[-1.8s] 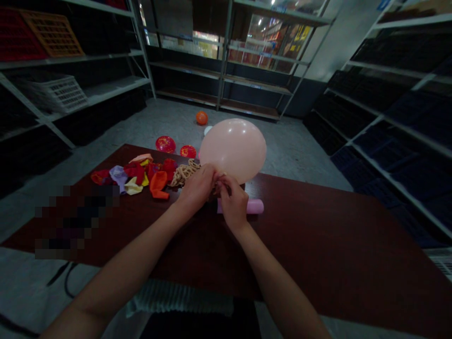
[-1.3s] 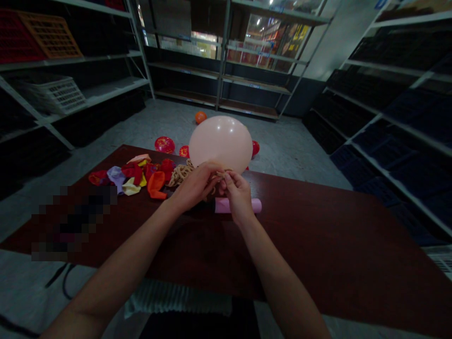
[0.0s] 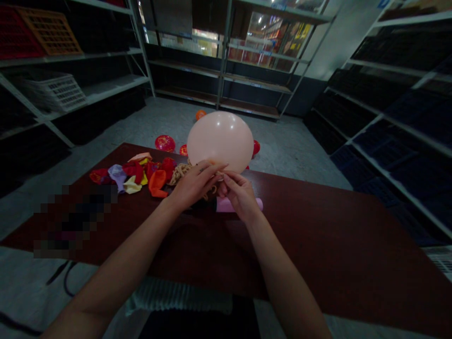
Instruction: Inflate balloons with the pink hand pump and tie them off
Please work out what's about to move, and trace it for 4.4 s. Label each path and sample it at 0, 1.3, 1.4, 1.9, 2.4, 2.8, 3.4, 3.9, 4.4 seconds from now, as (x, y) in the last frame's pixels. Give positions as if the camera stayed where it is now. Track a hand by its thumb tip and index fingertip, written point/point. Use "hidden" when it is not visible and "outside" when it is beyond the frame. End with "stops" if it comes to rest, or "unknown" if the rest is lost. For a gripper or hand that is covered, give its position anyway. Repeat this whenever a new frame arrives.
pale pink balloon: (220, 141) (244, 143) (249, 138) (241, 131) (236, 137) (233, 140) (237, 139) (225, 113) (183, 124)
left hand: (218, 177)/(227, 166) (216, 163)/(210, 171) (212, 159)/(208, 168) (220, 165)/(210, 165) (208, 159)/(199, 158) (201, 159)/(194, 158) (204, 160)/(192, 159) (206, 156)/(199, 153) (180, 152)/(181, 152)
right hand: (223, 177)/(221, 174) (218, 178)/(217, 179) (217, 180)/(214, 180) (223, 178)/(220, 177) (216, 182)/(213, 183) (215, 182)/(212, 184) (219, 181)/(214, 182) (226, 178)/(220, 172) (220, 187)/(218, 187)

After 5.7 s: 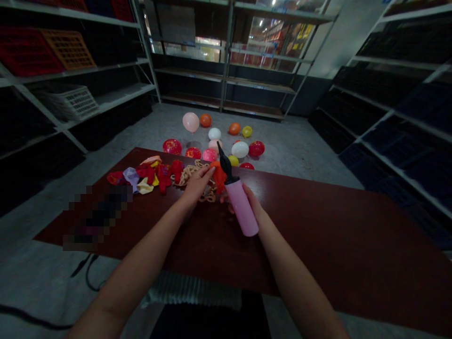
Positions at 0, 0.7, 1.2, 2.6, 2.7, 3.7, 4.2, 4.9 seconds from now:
pink hand pump: (239, 199) (245, 196) (239, 204) (238, 207) (236, 207) (210, 195) (224, 184) (217, 189)
orange balloon with bear print: (218, 176) (221, 185) (191, 163) (199, 166) (198, 164) (161, 175) (106, 169) (146, 166)
left hand: (217, 168)/(219, 170) (230, 181)/(228, 186) (184, 158)/(188, 155) (211, 162)/(218, 169) (208, 160)/(216, 164) (174, 154)/(178, 167) (138, 158)/(143, 171) (174, 160)/(177, 179)
right hand: (241, 181)/(222, 190) (244, 174)/(227, 187) (235, 183)/(219, 193) (232, 187)/(217, 201) (230, 188)/(216, 201) (215, 212)/(214, 193) (237, 192)/(235, 177) (226, 197)/(228, 183)

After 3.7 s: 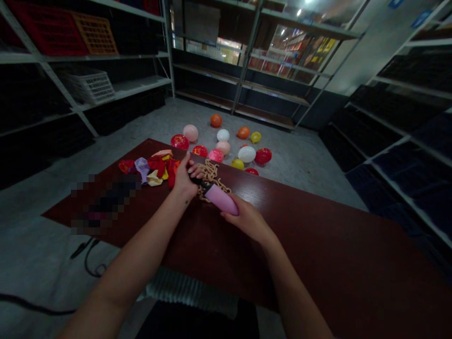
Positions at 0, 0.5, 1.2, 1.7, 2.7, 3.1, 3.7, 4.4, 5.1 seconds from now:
pink hand pump: (218, 197) (233, 187) (225, 191) (219, 189) (241, 187) (226, 188) (224, 185) (238, 190) (217, 190)
orange balloon with bear print: (174, 170) (123, 156) (161, 160) (157, 159) (132, 162) (155, 165) (145, 165) (138, 159) (151, 163)
left hand: (187, 151)/(191, 164) (152, 149)/(156, 163) (186, 157)/(188, 176) (178, 155)/(185, 172) (159, 153)/(162, 167) (184, 159)/(184, 175) (174, 157)/(174, 169) (167, 151)/(171, 168) (169, 151)/(182, 172)
right hand: (221, 214)/(221, 195) (244, 197)/(244, 182) (233, 201)/(236, 187) (224, 201)/(230, 185) (249, 195)/(251, 180) (235, 198)/(237, 183) (233, 195)/(237, 179) (245, 199)/(248, 185) (223, 202)/(229, 187)

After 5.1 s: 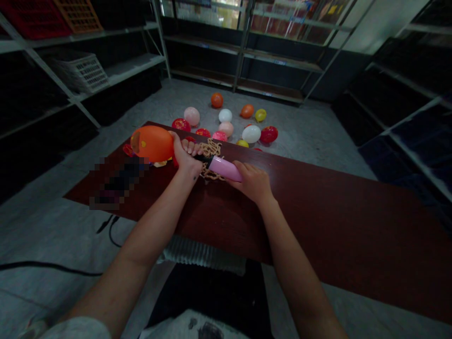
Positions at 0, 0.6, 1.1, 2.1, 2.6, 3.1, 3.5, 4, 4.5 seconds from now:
pink hand pump: (221, 167) (244, 166) (240, 168) (239, 165) (246, 165) (226, 170) (221, 165) (245, 163) (241, 167)
orange balloon with bear print: (153, 143) (128, 143) (141, 143) (133, 144) (122, 144) (156, 143) (143, 141) (121, 146) (129, 138)
left hand: (169, 130)/(184, 151) (149, 129)/(162, 145) (163, 132)/(175, 148) (156, 130)/(171, 146) (148, 129)/(162, 146) (181, 131)/(193, 154) (169, 132)/(180, 148) (148, 130)/(160, 145) (160, 129)/(170, 149)
right hand: (227, 178)/(233, 164) (249, 176)/(253, 161) (246, 179)/(249, 165) (246, 174)/(250, 161) (251, 173)/(253, 160) (228, 182)/(235, 170) (225, 178)/(232, 162) (251, 171)/(256, 157) (246, 177)/(253, 162)

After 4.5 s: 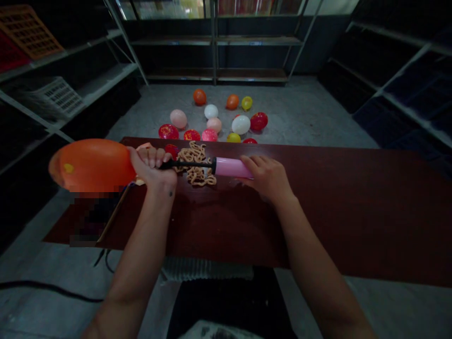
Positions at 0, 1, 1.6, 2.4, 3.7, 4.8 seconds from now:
pink hand pump: (228, 168) (219, 169) (239, 168) (213, 174) (224, 174) (238, 165)
orange balloon with bear print: (93, 166) (114, 167) (95, 167) (123, 160) (109, 158) (80, 169)
left hand: (130, 146)/(146, 166) (147, 147)/(159, 163) (132, 147)/(148, 163) (157, 144)/(172, 165) (152, 143)/(168, 164) (125, 145)/(143, 162)
right hand: (237, 176)/(241, 159) (228, 179)/(229, 161) (249, 173)/(249, 162) (225, 184)/(227, 171) (234, 183)/(238, 173) (249, 168)/(250, 157)

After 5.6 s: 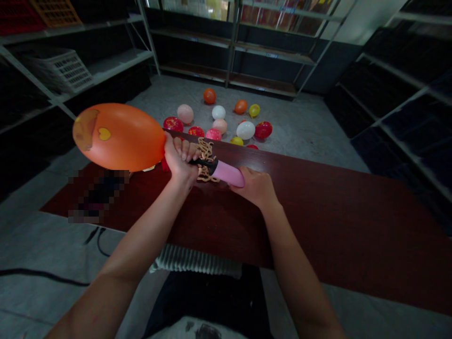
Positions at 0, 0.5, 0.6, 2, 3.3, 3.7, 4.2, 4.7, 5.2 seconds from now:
pink hand pump: (225, 172) (218, 168) (221, 167) (221, 171) (237, 174) (223, 174) (218, 168) (234, 168) (236, 170)
orange balloon with bear print: (120, 137) (116, 142) (112, 143) (120, 136) (84, 131) (118, 129) (114, 138) (97, 142) (89, 147)
left hand: (166, 128)/(178, 155) (160, 129)/(171, 154) (158, 131)/(168, 152) (170, 129)/(182, 156) (141, 122)/(155, 148) (171, 130)/(183, 156) (163, 128)/(175, 154) (153, 130)/(159, 149) (134, 127)/(153, 150)
right hand: (232, 182)/(238, 174) (228, 174)/(232, 165) (231, 173)/(235, 163) (228, 181)/(234, 172) (242, 184)/(246, 175) (228, 184)/(234, 175) (226, 175)/(233, 166) (244, 173)/(248, 161) (240, 177)/(248, 168)

